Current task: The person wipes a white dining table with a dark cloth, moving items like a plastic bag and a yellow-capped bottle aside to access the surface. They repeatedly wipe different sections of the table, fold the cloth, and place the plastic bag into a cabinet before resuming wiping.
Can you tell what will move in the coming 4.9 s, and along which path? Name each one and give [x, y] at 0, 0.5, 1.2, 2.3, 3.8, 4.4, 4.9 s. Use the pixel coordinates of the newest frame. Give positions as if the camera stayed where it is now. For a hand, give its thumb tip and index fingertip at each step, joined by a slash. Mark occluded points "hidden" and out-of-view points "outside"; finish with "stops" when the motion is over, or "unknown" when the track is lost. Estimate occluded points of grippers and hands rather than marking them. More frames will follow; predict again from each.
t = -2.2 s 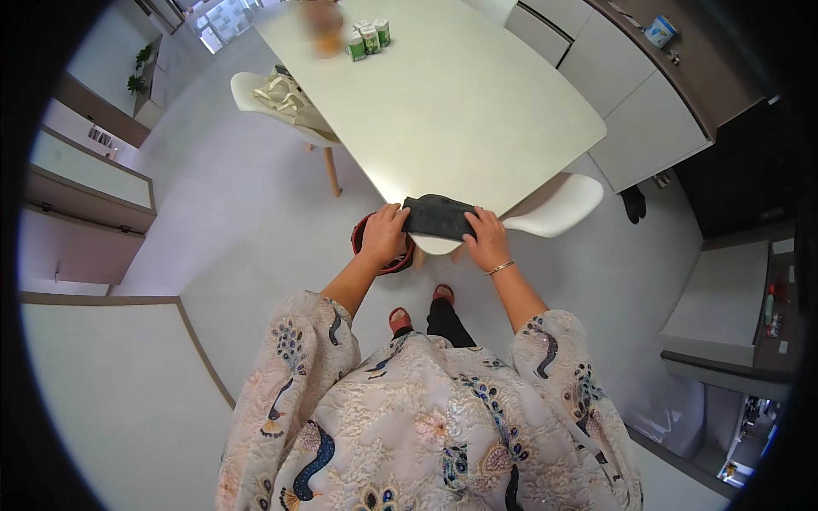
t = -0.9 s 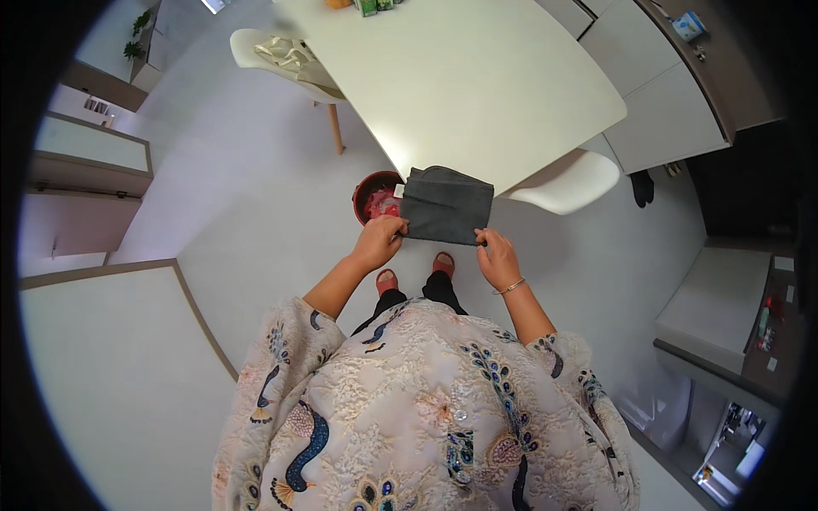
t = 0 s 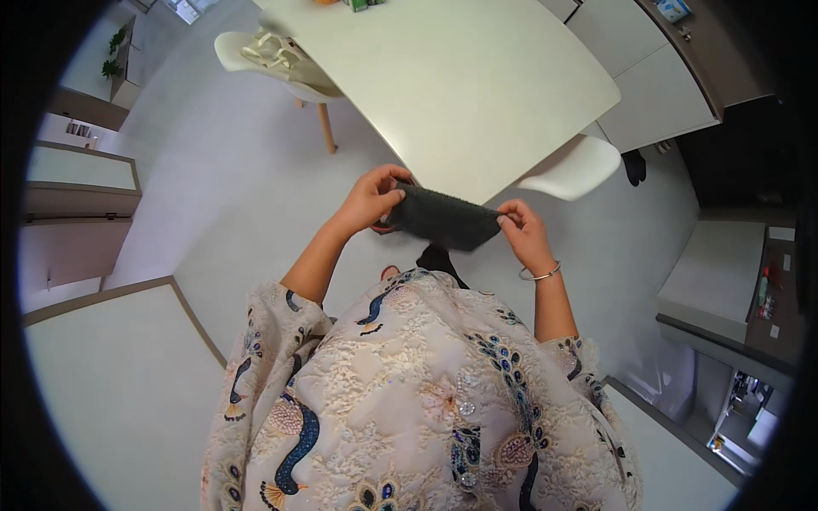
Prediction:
dark gray cloth: [445, 218] [428, 179] [429, 180] [453, 102] [424, 169] [432, 166] [434, 185]
left hand: [403, 194]/[412, 178] [377, 171]/[375, 164] [382, 200]/[377, 195] [402, 53]/[405, 44] [381, 166]/[378, 154] [388, 201]/[392, 198] [386, 222]/[392, 214]
right hand: [500, 219]/[500, 214] [486, 185]/[485, 177] [466, 210]/[470, 211] [547, 84]/[541, 71] [474, 172]/[474, 163] [467, 211]/[465, 205] [464, 230]/[465, 226]

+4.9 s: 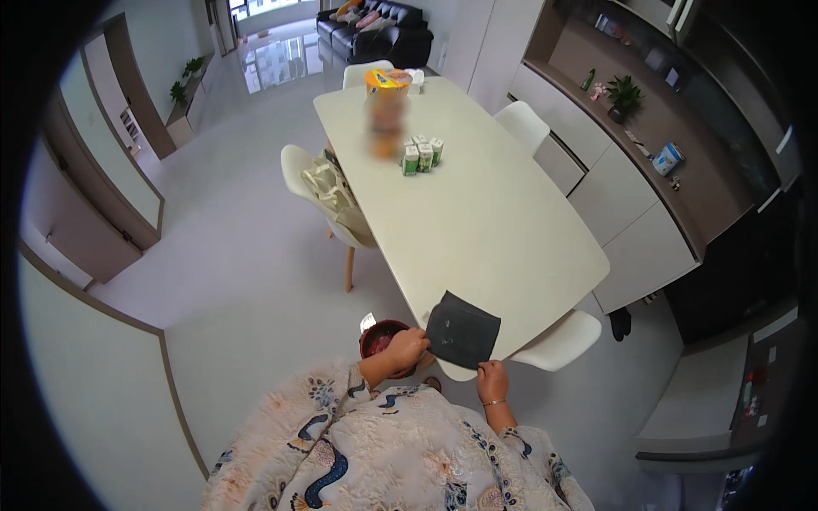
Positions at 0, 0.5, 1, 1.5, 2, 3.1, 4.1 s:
dark gray cloth: [463, 331] [466, 332] [468, 333] [454, 335] [445, 337] [459, 307] [449, 330]
left hand: [420, 354]/[426, 348] [429, 345]/[432, 343] [427, 343]/[433, 340] [425, 309]/[425, 305] [408, 322]/[404, 315] [426, 297]/[431, 293] [414, 323]/[421, 315]
right hand: [480, 369]/[481, 366] [482, 370]/[482, 367] [485, 372]/[485, 370] [488, 338]/[488, 331] [484, 346]/[487, 340] [486, 326]/[485, 317] [463, 366]/[463, 357]

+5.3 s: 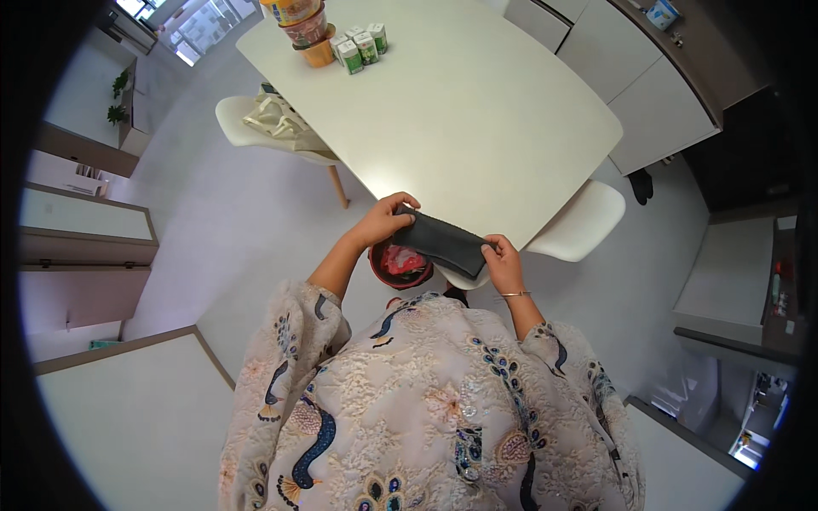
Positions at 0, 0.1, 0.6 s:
left hand: [412, 223]/[417, 211] [424, 210]/[424, 190] [431, 250]/[443, 231]
right hand: [482, 248]/[483, 242] [485, 247]/[485, 242] [473, 269]/[475, 248]

